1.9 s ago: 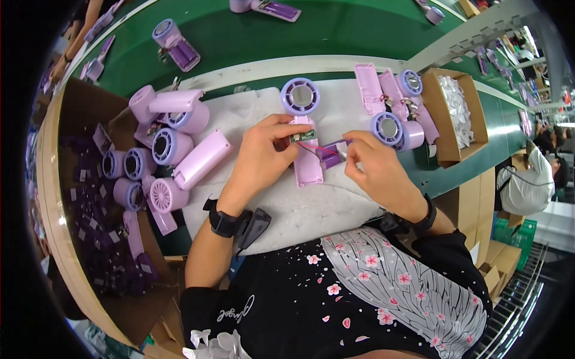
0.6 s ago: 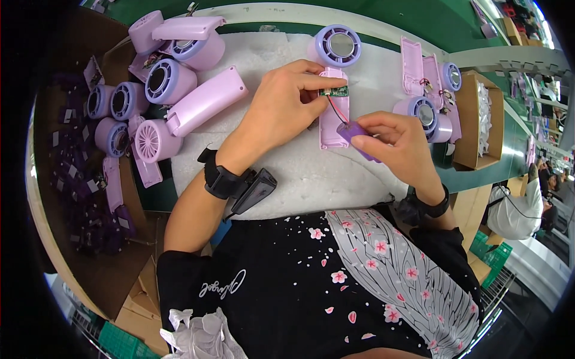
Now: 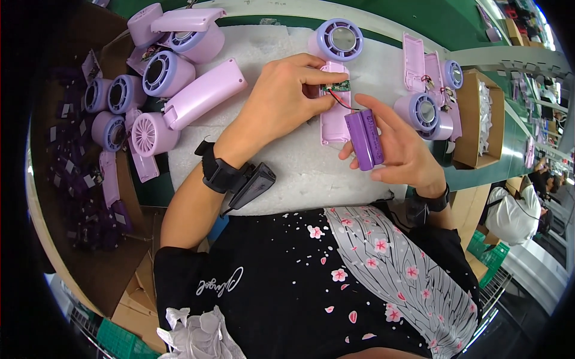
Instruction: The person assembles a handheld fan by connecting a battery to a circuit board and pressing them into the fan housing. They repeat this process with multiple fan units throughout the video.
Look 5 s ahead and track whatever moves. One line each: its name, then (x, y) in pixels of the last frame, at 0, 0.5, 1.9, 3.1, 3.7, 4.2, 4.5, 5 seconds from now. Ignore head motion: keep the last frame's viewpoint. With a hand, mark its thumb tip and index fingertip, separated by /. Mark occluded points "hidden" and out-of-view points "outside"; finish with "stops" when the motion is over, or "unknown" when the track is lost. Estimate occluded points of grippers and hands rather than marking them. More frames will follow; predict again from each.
pink handheld fan with open handle: (336, 71) (333, 71) (334, 68) (344, 68) (322, 84) outside stops
purple battery pack: (364, 139) (353, 137) (337, 119) (340, 114) (327, 130) outside stops
left hand: (330, 97)/(343, 75) (328, 96)/(345, 74) (330, 92)/(348, 76) (323, 116)/(338, 75) (333, 114)/(347, 78) (342, 83)/(334, 32) (351, 93)/(355, 66) (382, 91)/(387, 76)
right hand: (372, 178)/(354, 100) (361, 165)/(354, 113) (343, 152)/(341, 115) (331, 131)/(338, 99) (345, 133)/(343, 106) (352, 24)/outside outside outside

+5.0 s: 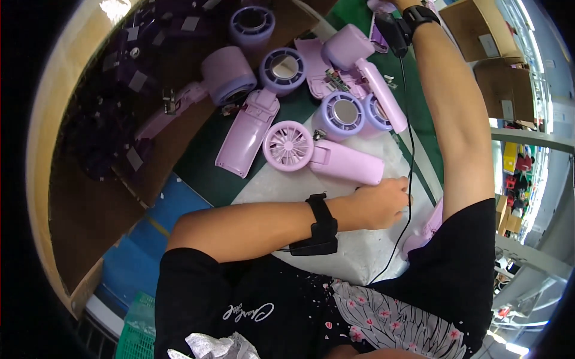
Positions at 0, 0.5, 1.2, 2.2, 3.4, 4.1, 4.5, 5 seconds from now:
pink handheld fan with open handle: (381, 11) (505, 103) (406, 209) (399, 212) (384, 206) stops
left hand: (397, 214)/(404, 206) (421, 214)/(416, 186) (403, 210)/(408, 197) (395, 216)/(401, 203) (360, 214)/(369, 198) (351, 211)/(363, 204) (351, 201)/(373, 205) (348, 206)/(365, 207)
right hand: outside (515, 91)/(520, 78) (438, 166)/(445, 172) (129, 117)/(123, 108) (365, 226)/(371, 227) (361, 218)/(372, 222) (356, 218)/(367, 219) (365, 220)/(377, 217)

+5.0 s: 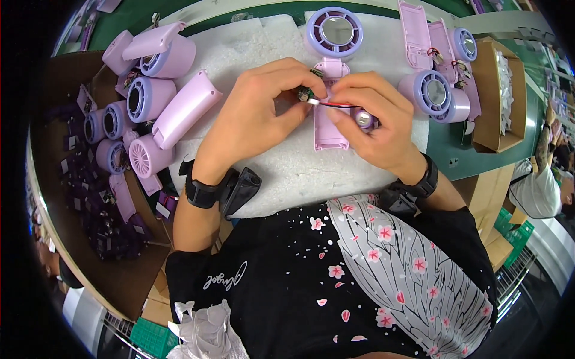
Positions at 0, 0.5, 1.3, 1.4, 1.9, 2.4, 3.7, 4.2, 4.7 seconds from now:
purple battery pack: (364, 118) (362, 110) (370, 98) (372, 99) (368, 102) (370, 104) (367, 96) (371, 96) (374, 99)
small green circuit board: (307, 92) (300, 87) (310, 84) (311, 81) (311, 79) (322, 83) (337, 85) stops
left hand: (295, 110)/(315, 95) (313, 103)/(316, 93) (315, 106)/(325, 78) (313, 105)/(324, 76) (312, 103)/(311, 74) (309, 100)/(325, 70) (305, 94)/(320, 76) (318, 98)/(324, 64) (314, 105)/(328, 71)
right hand: (330, 110)/(335, 97) (330, 103)/(331, 91) (334, 99)/(330, 88) (336, 99)/(332, 87) (334, 102)/(330, 89) (334, 106)/(332, 89) (332, 95)/(337, 71) (336, 89)/(344, 73) (341, 92)/(348, 80)

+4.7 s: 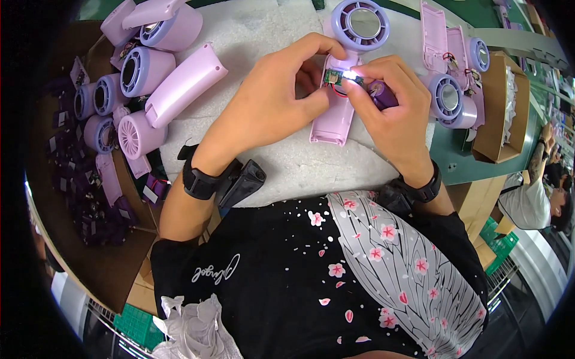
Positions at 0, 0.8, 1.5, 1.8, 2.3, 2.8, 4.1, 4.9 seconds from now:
pink handheld fan with open handle: (344, 66) (346, 66) (334, 68) (333, 62) (325, 58) (323, 60) (323, 56) (360, 66)
purple battery pack: (383, 94) (379, 95) (365, 121) (376, 110) (356, 101) (351, 101) (376, 122) (376, 122)
small green circuit board: (343, 77) (343, 74) (338, 80) (333, 73) (324, 69) (321, 71) (320, 66) (357, 81)
left hand: (321, 94)/(339, 60) (326, 83)/(342, 59) (316, 81)/(342, 72) (315, 77)/(342, 64) (305, 77)/(331, 60) (301, 82)/(328, 64) (306, 77)/(327, 58) (346, 89)/(365, 72)
right hand: (349, 83)/(359, 72) (350, 83)/(356, 71) (353, 120)/(359, 77) (372, 116)/(377, 80) (362, 110)/(365, 108) (358, 113)/(364, 112) (447, 45)/(446, 40) unknown

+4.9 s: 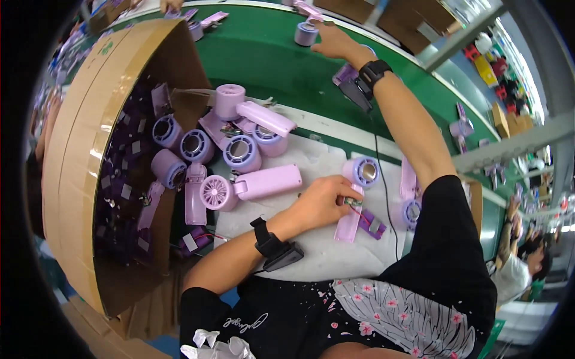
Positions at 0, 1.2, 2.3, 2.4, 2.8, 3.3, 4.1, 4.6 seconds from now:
pink handheld fan with open handle: (356, 192) (357, 188) (348, 186) stops
purple battery pack: (372, 224) (372, 224) (362, 237) (361, 238) (366, 232) (349, 226) (345, 220) (342, 215)
pink handheld fan with open handle: (308, 30) (318, 127) stops
left hand: (346, 207)/(359, 196) (348, 202)/(361, 190) (339, 199)/(352, 185) (340, 201)/(351, 187) (343, 202)/(352, 190) (341, 201)/(354, 189) (339, 200)/(352, 191) (335, 213)/(352, 187)
right hand: (309, 48)/(309, 24) (406, 177)/(373, 127) (359, 243)/(356, 204) (361, 249)/(352, 206) (363, 262)/(356, 208) (346, 249)/(351, 208) (341, 240)/(348, 221) (333, 234)/(348, 210)

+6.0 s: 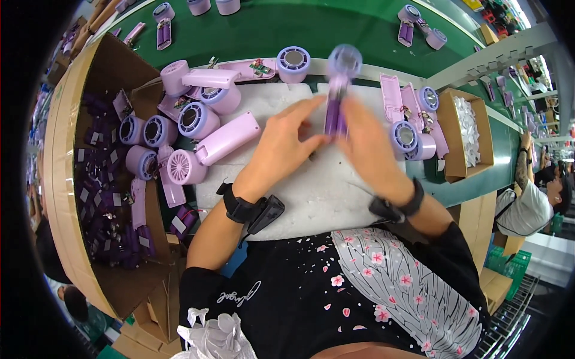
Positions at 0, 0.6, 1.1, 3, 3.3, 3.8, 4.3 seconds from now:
pink handheld fan with open handle: (340, 88) (346, 21) (346, 21) (346, 21) hidden hidden hidden
purple battery pack: (335, 117) (365, 19) (365, 19) (365, 19) hidden hidden hidden
purple battery pack: (182, 222) (182, 222) (190, 219) hidden hidden hidden (341, 197)
pink handheld fan with open handle: hidden hidden outside outside (341, 85) (321, 116) (317, 125)
small green circuit board: hidden hidden hidden (349, 11) (345, 114) (301, 117) (296, 130)
left hand: (323, 138)/(325, 99) (343, 138)/(346, 121) (340, 142)/(345, 129) (334, 130)/(329, 115) (337, 132)/(321, 101) (321, 128)/(311, 105) (304, 141)/(298, 131)
right hand: (335, 136)/(341, 100) (364, 206)/(344, 172) (212, 207)/(215, 202) outside (339, 55)/(338, 44) (315, 76)/(339, 76) (327, 206)/(341, 201)

